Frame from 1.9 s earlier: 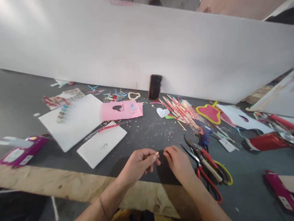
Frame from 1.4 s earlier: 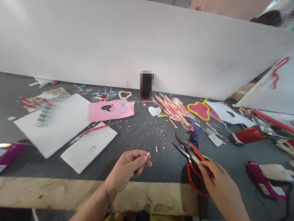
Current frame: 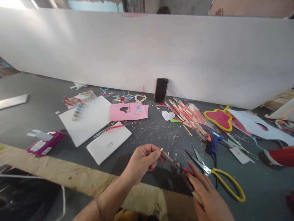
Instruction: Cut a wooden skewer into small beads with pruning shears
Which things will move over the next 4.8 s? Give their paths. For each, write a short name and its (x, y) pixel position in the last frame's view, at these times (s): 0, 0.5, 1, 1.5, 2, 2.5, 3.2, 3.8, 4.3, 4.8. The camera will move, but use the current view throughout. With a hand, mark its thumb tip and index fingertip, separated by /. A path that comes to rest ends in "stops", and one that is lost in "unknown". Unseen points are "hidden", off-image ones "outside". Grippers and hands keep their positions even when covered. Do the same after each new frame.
pruning shears with red and cream handles: (184, 173) (182, 170) (181, 170) (180, 173) (181, 171) (180, 174) stops
wooden skewer: (160, 151) (159, 154) (159, 157) (161, 160) (161, 159) (161, 161) (160, 160) stops
left hand: (161, 149)/(161, 156) (163, 152)/(162, 159) (163, 157)/(163, 163) (164, 161)/(164, 167) (163, 161)/(164, 165) (164, 163)/(164, 170) (162, 161)/(163, 168) (162, 161)/(164, 166) (163, 162)/(164, 170) (162, 160)/(163, 167)
right hand: (200, 194)/(183, 174) (199, 190)/(183, 172) (197, 190)/(185, 174) (195, 190)/(186, 167) (198, 188)/(187, 162) (196, 192)/(183, 165) (195, 191)/(185, 162) (195, 192)/(183, 166) (196, 192)/(185, 162) (194, 193)/(181, 166)

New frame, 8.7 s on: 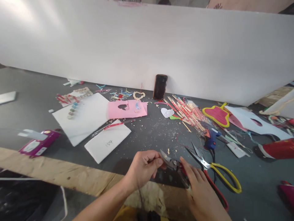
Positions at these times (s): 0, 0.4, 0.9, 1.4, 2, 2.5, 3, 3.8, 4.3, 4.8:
pruning shears with red and cream handles: (178, 169) (177, 169) (177, 169) (177, 169) (177, 167) (176, 169) (175, 170) (183, 171) (221, 176) (269, 183)
large scissors with red and yellow handles: (211, 169) (211, 169) (211, 169) (211, 169) (211, 169) (211, 169) (211, 169) (211, 169) (211, 174) (246, 176)
wooden skewer: (160, 158) (159, 159) (158, 158) (158, 159) (159, 157) (159, 159) (158, 158) (134, 160) (140, 158) (147, 152)
left hand: (163, 159)/(163, 168) (163, 158)/(163, 168) (161, 158)/(162, 168) (163, 160)/(164, 169) (162, 159)/(163, 164) (162, 160)/(162, 169) (162, 158)/(161, 168) (166, 156)/(167, 161) (168, 150)/(168, 155) (167, 152)/(168, 147)
right hand: (195, 187)/(181, 157) (192, 188)/(179, 160) (189, 185)/(179, 158) (192, 190)/(178, 159) (191, 185)/(179, 157) (192, 189)/(178, 159) (184, 187)/(174, 162) (201, 189)/(185, 165) (227, 182)/(222, 170) (263, 185)/(266, 178)

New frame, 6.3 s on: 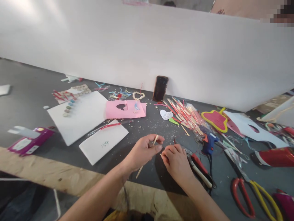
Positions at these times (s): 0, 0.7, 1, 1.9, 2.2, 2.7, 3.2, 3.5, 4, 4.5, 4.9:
wooden skewer: (147, 157) (153, 160) (154, 160) (154, 162) (154, 162) (155, 166) (156, 164) (157, 164) stops
small wooden bead: (161, 155) (167, 151) (168, 153) (167, 152) (167, 155) (170, 152) (169, 153) stops
left hand: (163, 146)/(163, 141) (168, 148)/(165, 153) (169, 151)/(165, 156) (169, 155)/(165, 159) (168, 152)/(165, 157) (165, 146)/(168, 152) (169, 153)/(171, 162) (170, 153)/(172, 163) (170, 154)/(170, 163) stops
right hand: (165, 155)/(164, 157) (171, 154)/(168, 153) (172, 155)/(168, 154) (174, 152)/(174, 157) (171, 155)/(167, 153) (173, 151)/(171, 153) (171, 151)/(169, 155) (170, 151)/(168, 156) stops

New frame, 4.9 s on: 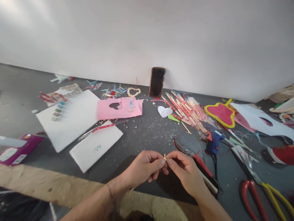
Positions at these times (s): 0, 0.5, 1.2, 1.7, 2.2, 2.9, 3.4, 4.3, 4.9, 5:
wooden skewer: (153, 169) (150, 175) (163, 161) (163, 160) (164, 160) (164, 160) stops

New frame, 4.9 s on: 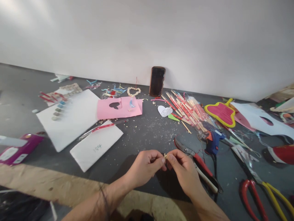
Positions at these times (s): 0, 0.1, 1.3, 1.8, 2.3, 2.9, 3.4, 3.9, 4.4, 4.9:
pruning shears with red and cream handles: (200, 167) (200, 167) (198, 164) (195, 159) (190, 168) (182, 171) (182, 173) (182, 169) stops
wooden skewer: (164, 157) (164, 157) (160, 151) (160, 151) (158, 149) (158, 149) (160, 153) (160, 156) stops
left hand: (166, 157)/(166, 167) (165, 157)/(166, 167) (159, 152)/(161, 160) (160, 152)/(161, 160) (159, 150)/(159, 159) (159, 149)/(160, 158) (162, 153)/(161, 161) (162, 157)/(164, 166) stops
right hand: (168, 154)/(168, 161) (168, 153)/(168, 162) (204, 167)/(201, 164) (200, 168)/(201, 167) (190, 176)/(183, 161) (196, 188)/(180, 166) (195, 187)/(179, 168) (199, 184)/(183, 169) (184, 179)/(183, 160) (191, 178)/(184, 165)

